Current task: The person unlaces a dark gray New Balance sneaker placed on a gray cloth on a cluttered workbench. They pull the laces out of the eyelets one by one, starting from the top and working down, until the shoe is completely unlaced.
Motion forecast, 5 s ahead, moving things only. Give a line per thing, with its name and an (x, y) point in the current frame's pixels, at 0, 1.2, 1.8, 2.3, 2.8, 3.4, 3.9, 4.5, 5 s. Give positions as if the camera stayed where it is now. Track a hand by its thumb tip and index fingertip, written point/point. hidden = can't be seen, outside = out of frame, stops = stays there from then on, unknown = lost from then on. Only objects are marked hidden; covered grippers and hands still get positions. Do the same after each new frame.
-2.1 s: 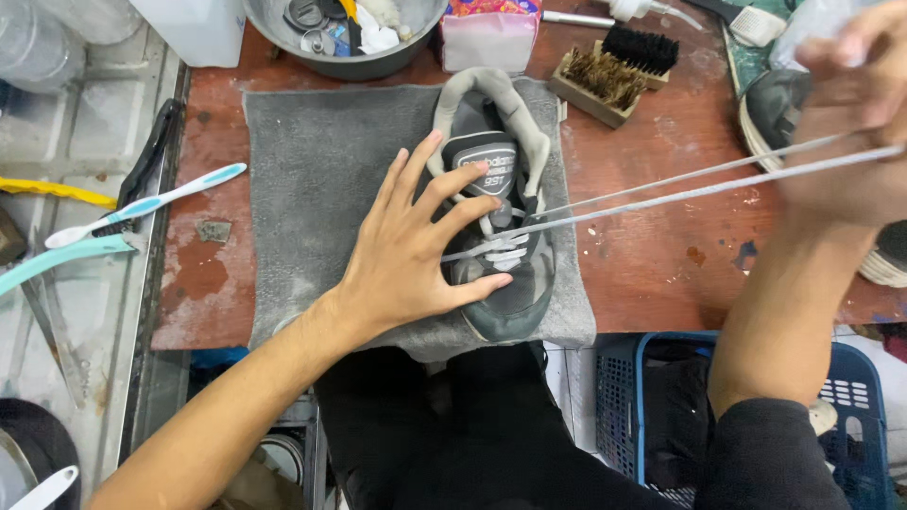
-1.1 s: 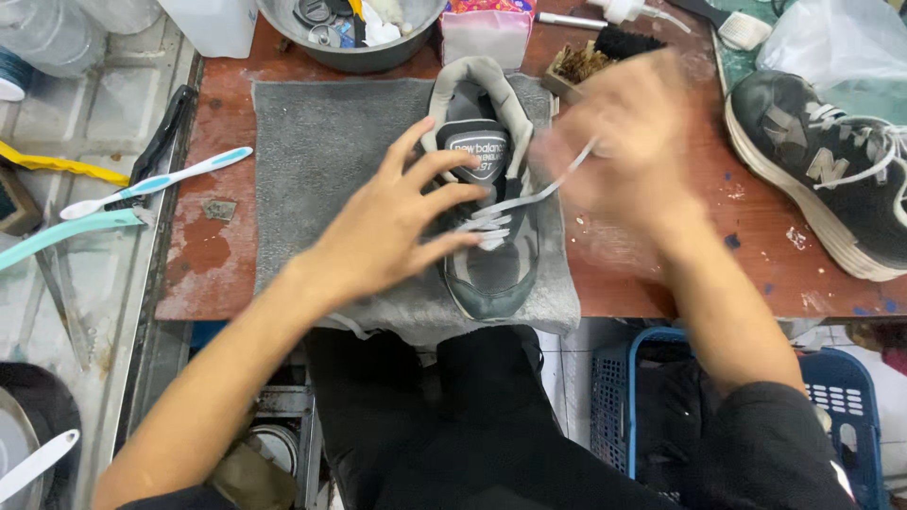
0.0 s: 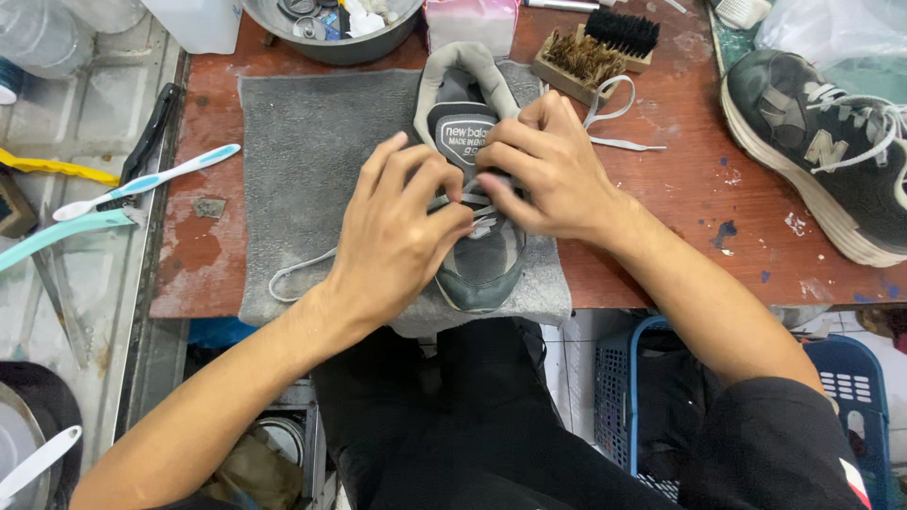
light gray shoelace: (479, 213) (314, 278) (302, 244) (465, 222) (552, 187) (615, 160) (553, 171) (482, 224) (447, 276)
left hand: (473, 218)/(461, 218) (148, 448)/(153, 492) (171, 277)/(141, 257) (490, 272)/(476, 169) (491, 270)/(469, 178) (490, 268)/(469, 176) (469, 236)/(459, 225) (480, 263)/(455, 253) unknown
right hand: (483, 170)/(486, 165) (484, 160)/(512, 170) (474, 212)/(482, 193) (479, 226)/(488, 221) (663, 95)/(651, 149) (898, 9)/(842, 80) (581, 79)/(581, 98) (473, 186)/(479, 166) (471, 183)/(477, 165)

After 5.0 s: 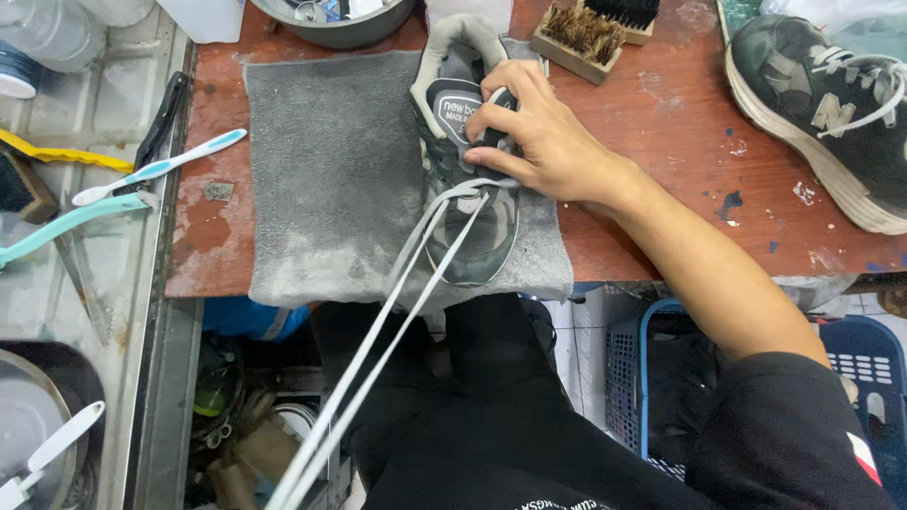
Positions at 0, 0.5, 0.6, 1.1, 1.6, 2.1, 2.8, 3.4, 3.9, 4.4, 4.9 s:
dark gray New Balance sneaker: (465, 153) (464, 149) (464, 152) (468, 154) (464, 156) (461, 164) (459, 161) (467, 159) (483, 162) (475, 153) (457, 158)
light gray shoelace: (429, 255) (392, 308) (433, 271) (459, 208) (431, 320) (426, 358) (524, 370) (658, 283) (690, 61) (614, 67) (612, 105)
right hand: (466, 155)/(472, 138) (464, 152)/(471, 134) (464, 156)/(473, 138) (467, 159)/(476, 138) (465, 161)/(473, 140) (455, 172)/(466, 148) (453, 172)/(469, 149) (490, 140)/(471, 122) (595, 20)/(561, 30) (571, 42)/(592, 86) (817, 81)/outside

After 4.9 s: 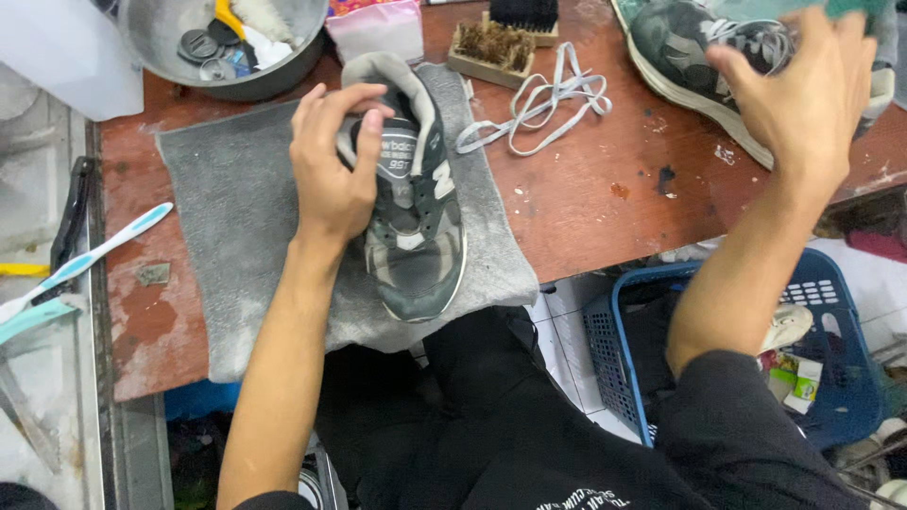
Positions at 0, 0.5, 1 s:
dark gray New Balance sneaker: (404, 188) (410, 185) (490, 142)
dark gray New Balance sneaker: (744, 74) (780, 44) outside
left hand: (374, 114)/(383, 94) (362, 86)/(389, 81) (479, 42)/(483, 39)
right hand: (714, 52)/(785, 34) (813, 16)/(842, 0) outside

